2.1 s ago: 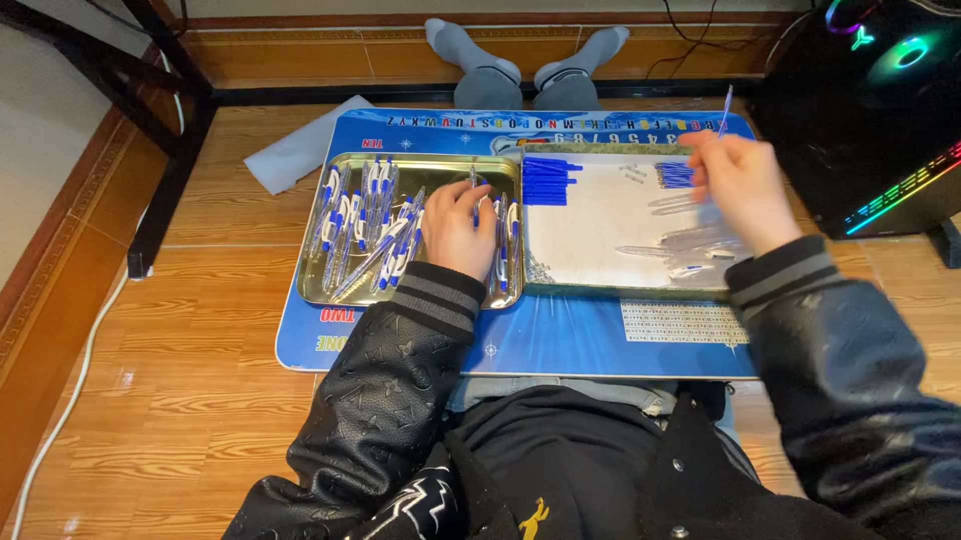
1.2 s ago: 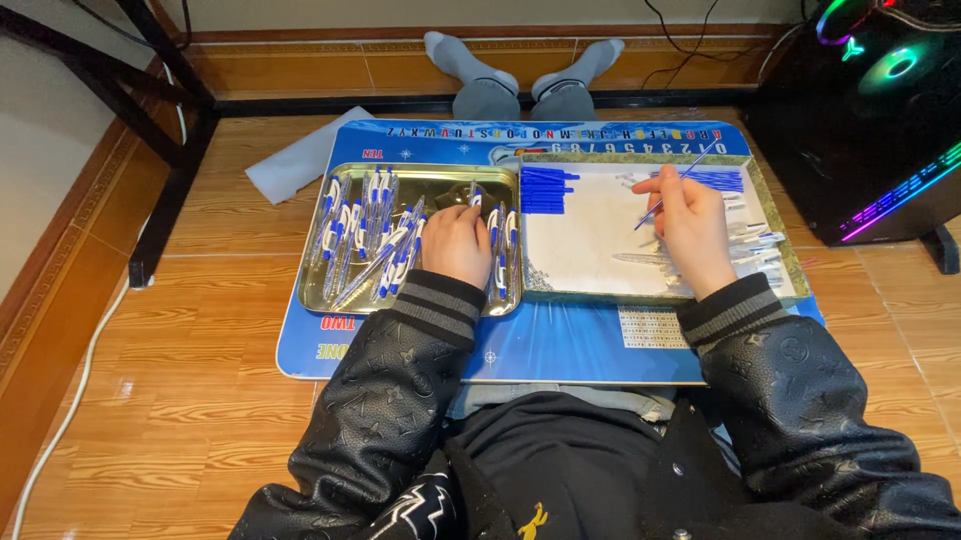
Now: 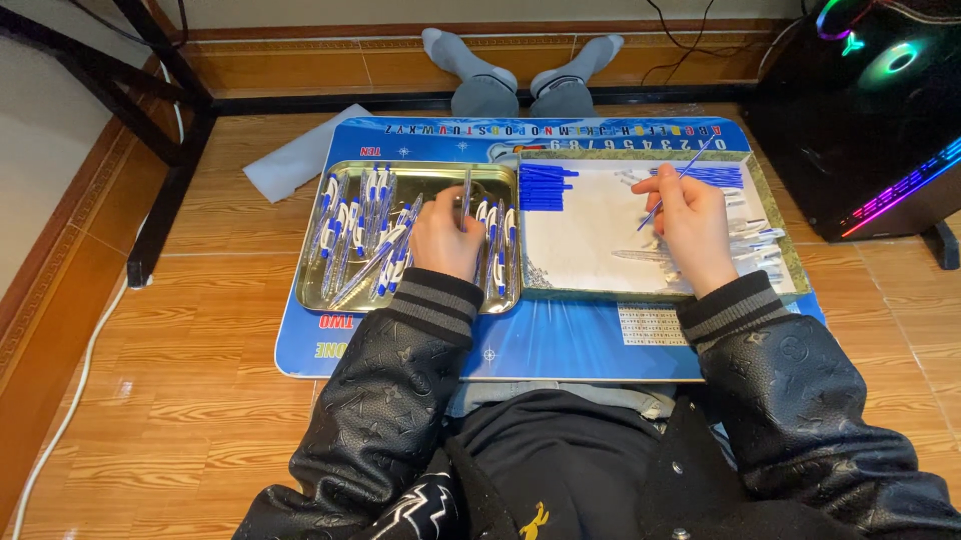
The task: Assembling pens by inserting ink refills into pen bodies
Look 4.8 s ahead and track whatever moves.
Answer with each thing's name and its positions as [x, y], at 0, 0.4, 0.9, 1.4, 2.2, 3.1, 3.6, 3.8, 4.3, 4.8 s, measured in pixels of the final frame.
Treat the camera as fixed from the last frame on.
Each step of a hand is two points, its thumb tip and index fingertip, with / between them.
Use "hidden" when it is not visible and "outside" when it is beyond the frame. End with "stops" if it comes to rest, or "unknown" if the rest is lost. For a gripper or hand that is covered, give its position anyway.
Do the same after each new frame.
thin blue ink refill: [677, 181] [676, 183] [677, 182] [678, 183] [678, 182] [677, 183] [678, 180] [672, 184] [671, 188] [564, 206]
clear pen body with white clip: [466, 202] [470, 188] [463, 187] [480, 185] [480, 183] [474, 200] [470, 206] [469, 209] [484, 218] [501, 221]
left hand: [468, 222]/[461, 195] [475, 188]/[474, 181] [469, 180]/[479, 166] [448, 170]/[495, 159] [474, 177]/[488, 166] [468, 185]/[475, 179] [461, 175]/[483, 167] [449, 172]/[487, 174] [479, 185]/[490, 176] [493, 192]/[493, 180]
right hand: [666, 167]/[636, 195] [668, 166]/[638, 194] [669, 167]/[639, 195] [670, 170]/[638, 197] [667, 170]/[637, 195] [668, 171]/[637, 193] [672, 168]/[639, 190] [666, 169]/[637, 192] [669, 169]/[637, 190] [539, 192]/[522, 179]

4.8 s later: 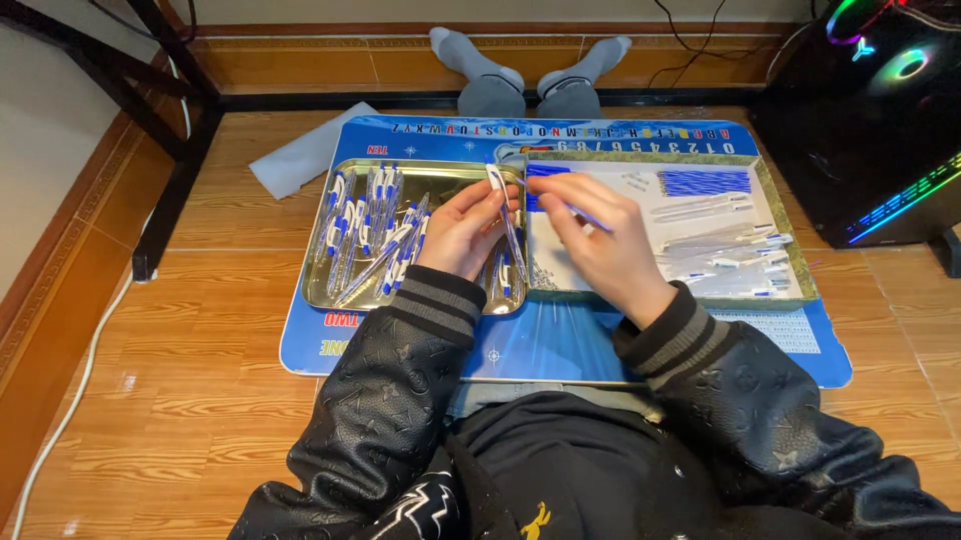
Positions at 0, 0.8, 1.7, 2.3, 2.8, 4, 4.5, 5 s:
thin blue ink refill: [571, 208] [549, 217] [582, 162] [592, 147] hidden [561, 189] [635, 164] [713, 69]
clear pen body with white clip: [508, 222] [506, 201] [517, 215] [530, 238] [530, 242] [508, 206] [565, 168] [639, 72]
blue pen plunger: hidden hidden [495, 161] [543, 171] [556, 173] hidden hidden hidden
left hand: [500, 193]/[500, 181] [488, 189]/[482, 185] [518, 201]/[521, 195] [533, 226]/[537, 226] [527, 223]/[542, 225] [490, 191]/[481, 174] [504, 199]/[511, 195] [525, 220]/[537, 216]
right hand: [546, 194]/[529, 180] [520, 202]/[504, 193] [568, 153]/[534, 145] [548, 145]/[529, 157] [563, 178]/[559, 170] [538, 198]/[520, 207] [582, 154]/[575, 149] [649, 72]/[634, 60]

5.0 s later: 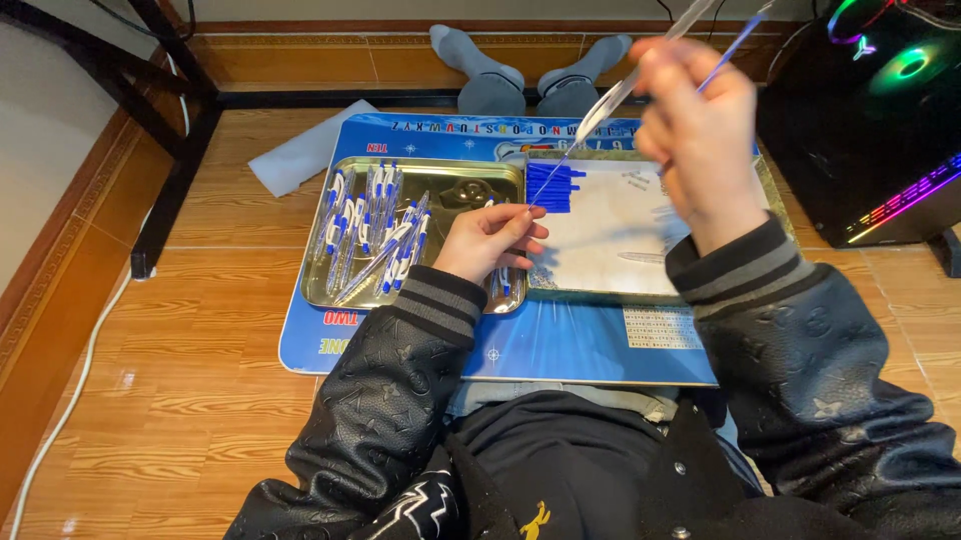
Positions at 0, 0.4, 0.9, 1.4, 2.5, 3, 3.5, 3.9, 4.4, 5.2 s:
thin blue ink refill: [721, 63] [647, 121] [651, 129] [555, 241] [598, 185] [651, 133] [713, 157] [714, 164] [727, 157] [753, 253]
clear pen body with white clip: [646, 66] [616, 139] [617, 146] [549, 253] [581, 205] [642, 119] [713, 155] [711, 158] [727, 158] [725, 276]
thin blue ink refill: [553, 172] [549, 170] [530, 151] [508, 144] [542, 170] hidden hidden hidden hidden hidden
left hand: [528, 216]/[540, 212] [526, 214]/[538, 212] [510, 201]/[521, 201] [497, 190]/[506, 190] [518, 208]/[525, 206] [531, 223]/[546, 223] stops
right hand: [656, 65]/[641, 54] [601, 118]/[576, 119] [583, 145]/[577, 159] [547, 282]/[546, 279] [548, 205]/[549, 214] [635, 135]/[634, 123] [721, 165]/[723, 153] [717, 173]/[726, 163] [720, 174]/[740, 171] [731, 280]/[734, 267]

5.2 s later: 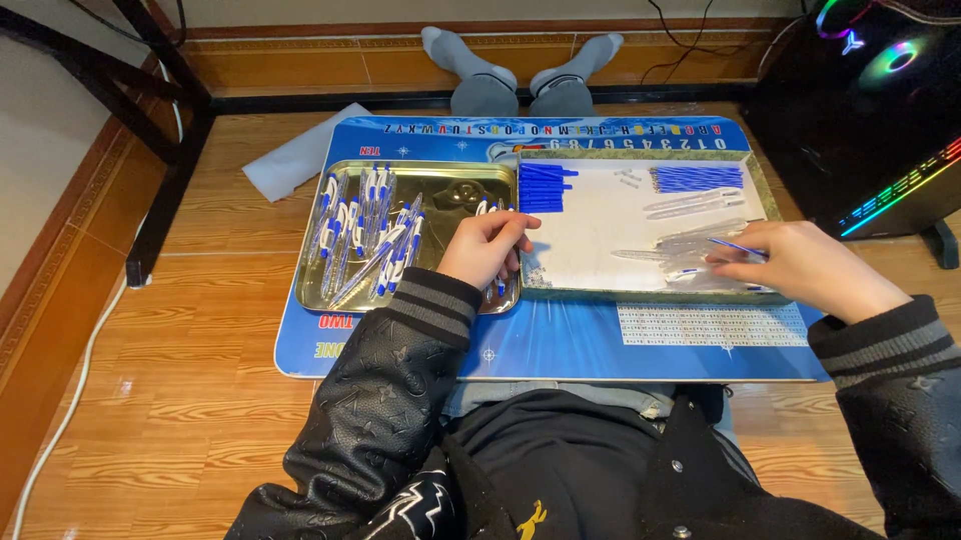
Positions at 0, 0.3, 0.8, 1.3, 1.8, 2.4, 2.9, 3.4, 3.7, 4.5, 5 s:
thin blue ink refill: [745, 249] [750, 251] [754, 256] [726, 163] [668, 185] stops
clear pen body with white clip: hidden hidden hidden hidden hidden [465, 237] [462, 230] [480, 223] [475, 216] [481, 212] [491, 210]
left hand: [521, 221]/[538, 225] [522, 220]/[539, 225] [508, 214]/[524, 212] [496, 227]/[500, 210] [488, 235]/[493, 216] [484, 233]/[474, 216] [481, 235]/[464, 206] [481, 203]/[469, 184] [468, 193]/[470, 183] [470, 184]/[474, 175] [466, 184]/[474, 177]
right hand: [723, 276]/[726, 263] [728, 282]/[730, 268] [730, 293]/[739, 288] [701, 160]/[669, 157] [662, 169]/[624, 187] [658, 170]/[624, 191] [654, 171]/[623, 196] stops

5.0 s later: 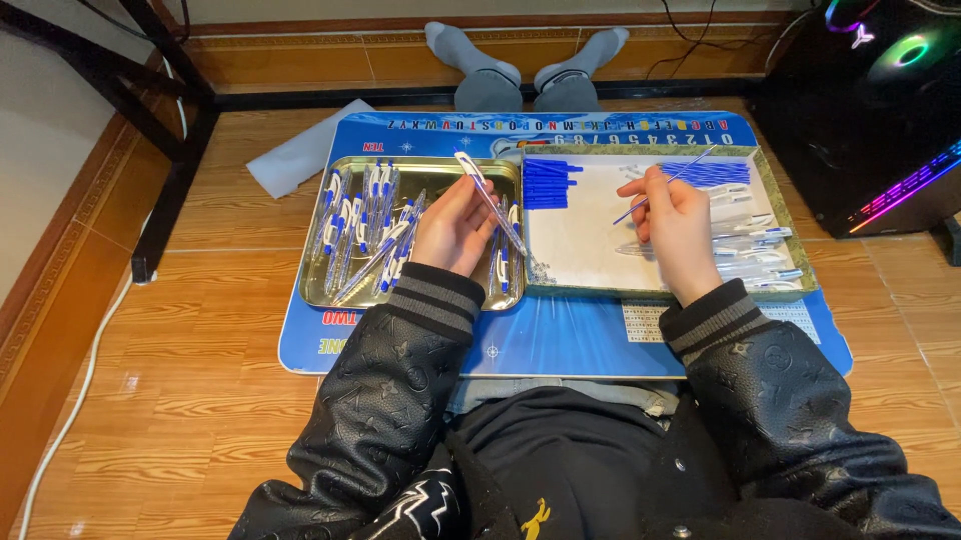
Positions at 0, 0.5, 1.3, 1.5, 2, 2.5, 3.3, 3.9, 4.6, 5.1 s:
thin blue ink refill: [665, 183] [666, 182] [666, 183] [665, 182] [665, 183] [635, 187] [557, 215] [576, 165] [626, 119] hidden
clear pen body with white clip: [493, 206] [483, 208] [482, 205] [490, 200] [494, 196] [505, 202] [517, 210] [518, 211] [527, 233] [510, 224]
blue pen plunger: hidden hidden hidden hidden hidden hidden [483, 166] [505, 150] [563, 155] [545, 163]
left hand: [467, 180]/[475, 172] [467, 179]/[474, 170] [462, 181]/[470, 165] [463, 177]/[472, 168] [466, 181]/[471, 178] [479, 181]/[482, 184] [505, 192]/[503, 189] [517, 195]/[522, 189] [529, 212]/[539, 218] [514, 195]/[529, 209]
right hand: [654, 170]/[623, 195] [654, 172]/[621, 195] [655, 171]/[622, 195] [654, 171]/[621, 195] [653, 171]/[622, 194] [616, 177]/[585, 177] [534, 205]/[518, 198] [581, 146]/[545, 145] [578, 117]/[554, 132] [550, 169]/[546, 161]

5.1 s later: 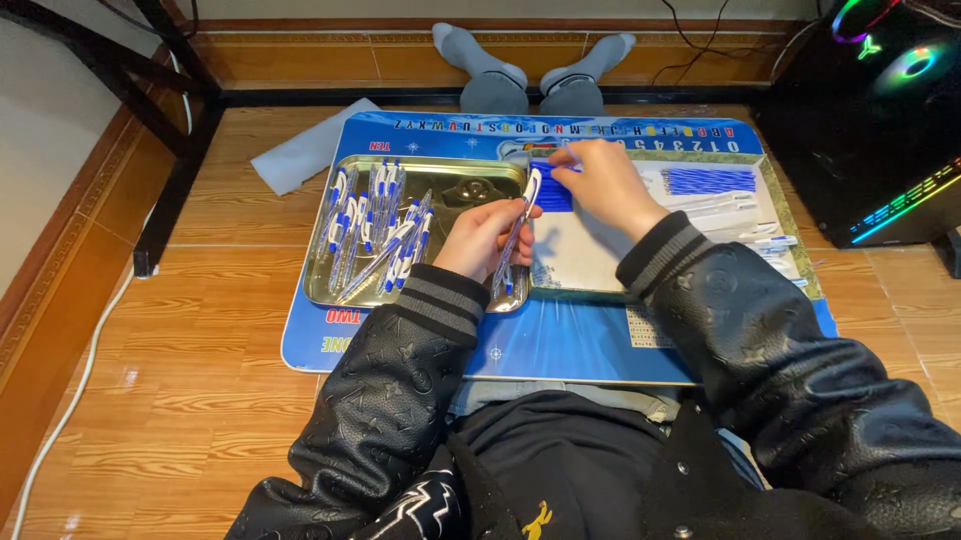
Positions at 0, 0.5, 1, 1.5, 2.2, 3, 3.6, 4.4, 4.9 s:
thin blue ink refill: hidden hidden hidden [563, 182] [604, 122] [715, 78] [735, 213] [752, 221] [635, 156]
clear pen body with white clip: [517, 228] [518, 231] [513, 220] [506, 197] [542, 140] [663, 85] [719, 235] [721, 243] hidden
thin blue ink refill: hidden hidden hidden hidden hidden [535, 161] [525, 156] [527, 157] [564, 185]
left hand: [521, 199]/[536, 213] [523, 200]/[536, 215] [515, 193]/[524, 196] [482, 184]/[472, 174] [531, 210]/[535, 212] [532, 214]/[540, 218] [526, 213]/[537, 212] [529, 213]/[538, 214] [543, 227]/[545, 217]
right hand: [557, 174]/[554, 166] [552, 191]/[552, 188] [552, 188]/[552, 188] [529, 191]/[516, 198] [545, 135]/[539, 135] [654, 93]/[659, 74] [710, 237]/[714, 223] [724, 255]/[731, 242] [587, 166]/[574, 154]

